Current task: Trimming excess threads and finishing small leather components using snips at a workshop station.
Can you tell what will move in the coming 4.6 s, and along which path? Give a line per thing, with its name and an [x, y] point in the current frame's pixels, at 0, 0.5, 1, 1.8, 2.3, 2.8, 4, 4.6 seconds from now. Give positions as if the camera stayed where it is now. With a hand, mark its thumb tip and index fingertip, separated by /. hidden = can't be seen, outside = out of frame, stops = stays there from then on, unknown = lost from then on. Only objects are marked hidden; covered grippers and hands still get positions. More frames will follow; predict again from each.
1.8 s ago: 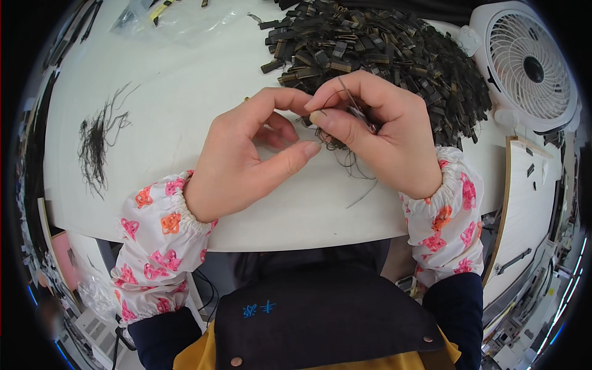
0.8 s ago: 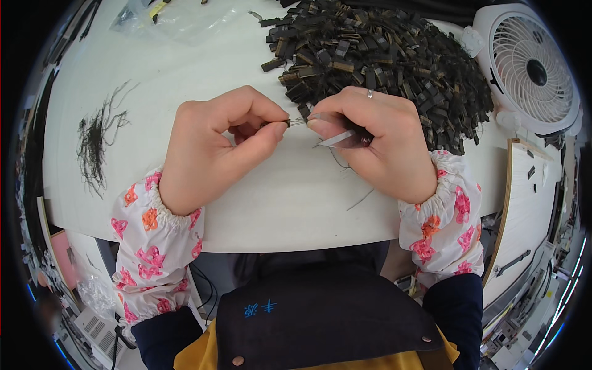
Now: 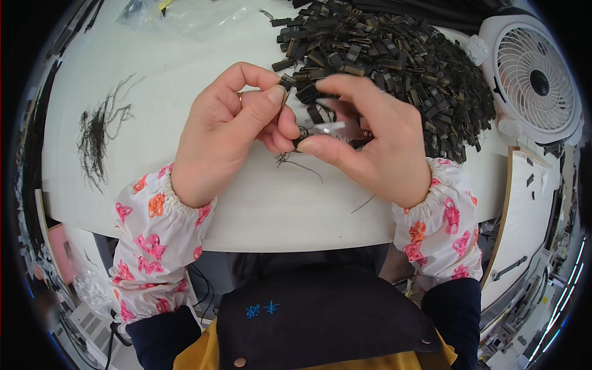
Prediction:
metal thread snips: [340, 130] [332, 103] [352, 148] [333, 108] [323, 104] [325, 99] [355, 134] [320, 155]
small black leather loop: [287, 82] [299, 95] [315, 133] [301, 97] [304, 97] [301, 88] hidden hidden
small black leather loop: hidden hidden hidden [306, 149] [306, 149] [306, 149] [272, 150] [291, 140]
small tangle of black thread: [289, 154] [313, 142] [310, 170] [303, 156] [303, 156] [303, 156] [262, 139] [287, 164]
left hand: [277, 87]/[284, 87] [290, 96]/[290, 99] [302, 127]/[305, 132] [293, 106]/[302, 110] [298, 106]/[303, 105] [295, 97]/[300, 99] [250, 139]/[259, 117] [277, 146]/[280, 140]
right hand: [321, 132]/[325, 107] [328, 112]/[331, 75] [333, 139]/[317, 113] [326, 123]/[328, 84] [328, 113]/[322, 74] [329, 114]/[325, 70] [338, 118]/[333, 102] [311, 152]/[305, 136]

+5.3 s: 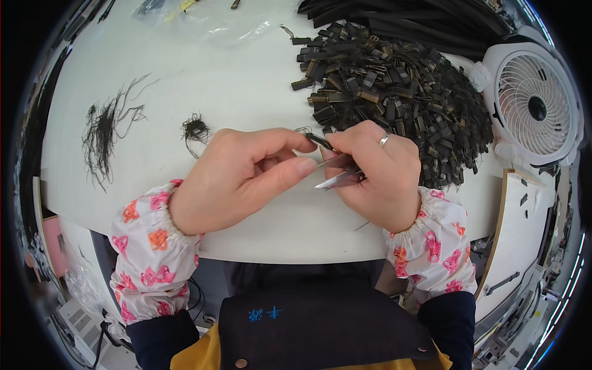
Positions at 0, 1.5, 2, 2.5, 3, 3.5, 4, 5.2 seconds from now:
metal thread snips: [342, 173] [321, 190] [338, 134] [330, 136] [355, 168] [333, 136] [326, 131] [447, 91]
small black leather loop: [319, 141] [303, 115] [308, 124] [312, 134] [315, 157] [308, 124] [310, 132] hidden
small tangle of black thread: [194, 129] [194, 129] [194, 129] [194, 129] [194, 129] [194, 129] [194, 129] [121, 87]
left hand: [292, 160]/[296, 158] [296, 121]/[300, 120] [301, 129]/[299, 130] [307, 139]/[307, 140] [311, 165]/[324, 165] [298, 135]/[310, 143] [301, 139]/[312, 147] [160, 113]/[161, 91]
right hand: [333, 158]/[336, 145] [319, 174]/[323, 170] [335, 139]/[339, 107] [339, 148]/[332, 120] [326, 161]/[322, 142] [334, 142]/[332, 109] [333, 146]/[332, 120] [405, 84]/[398, 84]

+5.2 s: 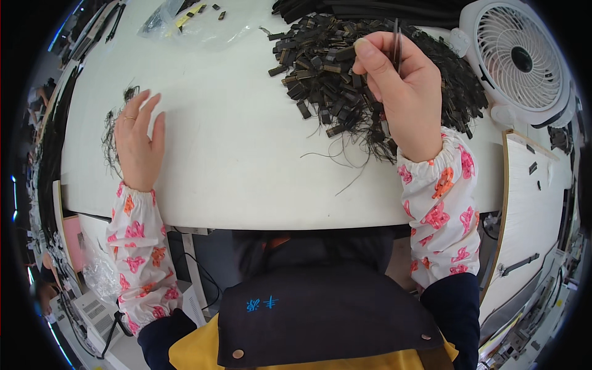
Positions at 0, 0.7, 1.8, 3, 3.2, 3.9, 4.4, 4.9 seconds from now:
metal thread snips: [397, 51] [451, 58] [384, 58] [307, 121] [328, 95] [313, 119] [315, 85] [313, 85]
small black leather loop: hidden hidden hidden [283, 110] [270, 107] [275, 74] [285, 84] [292, 91]
wisp of loose black threads: [356, 150] [356, 150] [159, 98] hidden hidden hidden hidden hidden
left hand: [166, 114]/[165, 96] [284, 76]/[291, 70] [176, 116]/[176, 98] [272, 111]/[274, 104] [262, 108]/[265, 101] [266, 78]/[274, 79] [274, 85]/[281, 89] [283, 92]/[289, 96]
right hand: [352, 53]/[351, 56] [432, 28]/[407, 23] [358, 55]/[342, 67] [302, 119]/[295, 105] [305, 99]/[308, 89] [306, 113]/[307, 95] [316, 99]/[318, 71] [324, 99]/[318, 75]

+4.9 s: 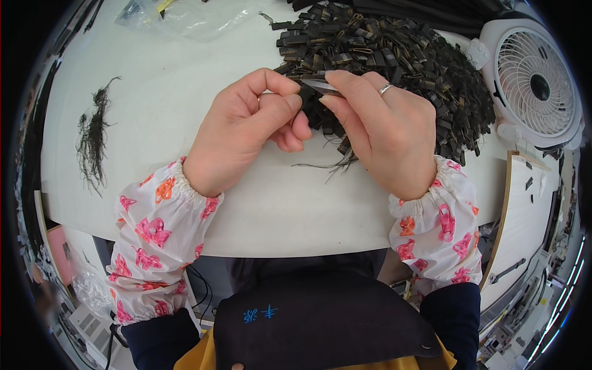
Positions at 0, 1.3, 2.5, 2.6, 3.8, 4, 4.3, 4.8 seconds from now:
metal thread snips: [328, 87] [324, 98] [343, 129] [336, 135] [354, 111] [326, 131] [333, 127] [344, 125]
small black leather loop: hidden hidden [297, 113] [294, 114] [281, 112] [289, 118] [287, 120] [283, 108]
left hand: [293, 94]/[298, 99] [288, 96]/[292, 109] [281, 124]/[276, 114] [285, 122]/[280, 112] [270, 126]/[270, 121] [271, 124]/[272, 118] [270, 124]/[270, 116] [272, 119]/[266, 115]
right hand: [339, 104]/[337, 76] [325, 114]/[330, 80] [342, 106]/[338, 88] [338, 116]/[327, 98] [332, 114]/[326, 92] [319, 126]/[315, 112] [328, 125]/[319, 110] [332, 116]/[327, 108]

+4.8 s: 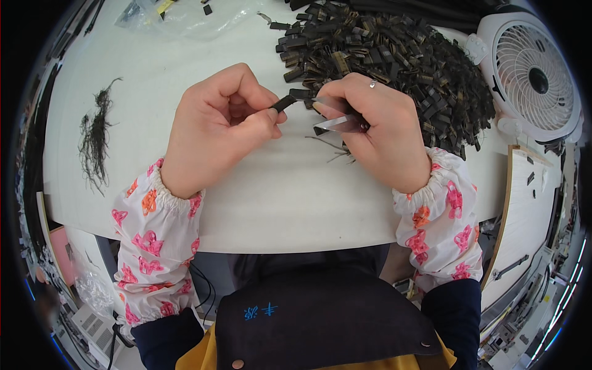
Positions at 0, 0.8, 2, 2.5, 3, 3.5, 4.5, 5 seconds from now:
metal thread snips: [344, 120] [307, 147] [321, 92] [339, 103] [341, 114] [323, 95] [350, 94] [343, 107]
small black leather loop: [283, 104] [292, 81] [296, 84] [301, 97] [310, 109] [299, 86] hidden hidden
left hand: [273, 114]/[267, 111] [275, 82]/[280, 78] [288, 92]/[289, 91] [291, 99]/[295, 100] [302, 115]/[310, 114] [288, 95]/[294, 101] [277, 117]/[284, 103] [297, 131]/[305, 112]
right hand: [332, 112]/[327, 103] [309, 131]/[305, 119] [326, 99]/[323, 67] [336, 99]/[329, 64] [320, 123]/[320, 100] [325, 101]/[321, 67] [329, 109]/[349, 72] [330, 107]/[327, 96]

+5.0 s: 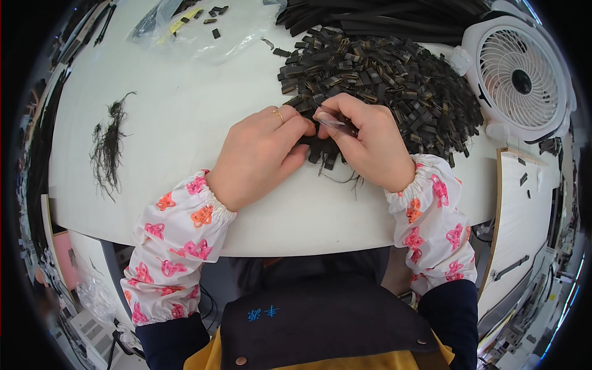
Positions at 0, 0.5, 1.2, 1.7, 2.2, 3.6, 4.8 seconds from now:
metal thread snips: [339, 124] [339, 138] [331, 146] [335, 152] [333, 139] [321, 161] [337, 152]
small black leather loop: [308, 140] [290, 131] [294, 146] [295, 142] [298, 142] [290, 98] [309, 140]
left hand: [298, 146]/[305, 129] [274, 130]/[277, 117] [278, 146]/[279, 121] [270, 143]/[278, 113] [290, 147]/[295, 134] [283, 106]/[291, 106] [302, 141]/[306, 143]
right hand: [327, 124]/[324, 114] [320, 143]/[315, 127] [314, 151]/[309, 132] [315, 149]/[305, 121] [304, 147]/[317, 141] [315, 148]/[311, 139] [323, 145]/[311, 124]

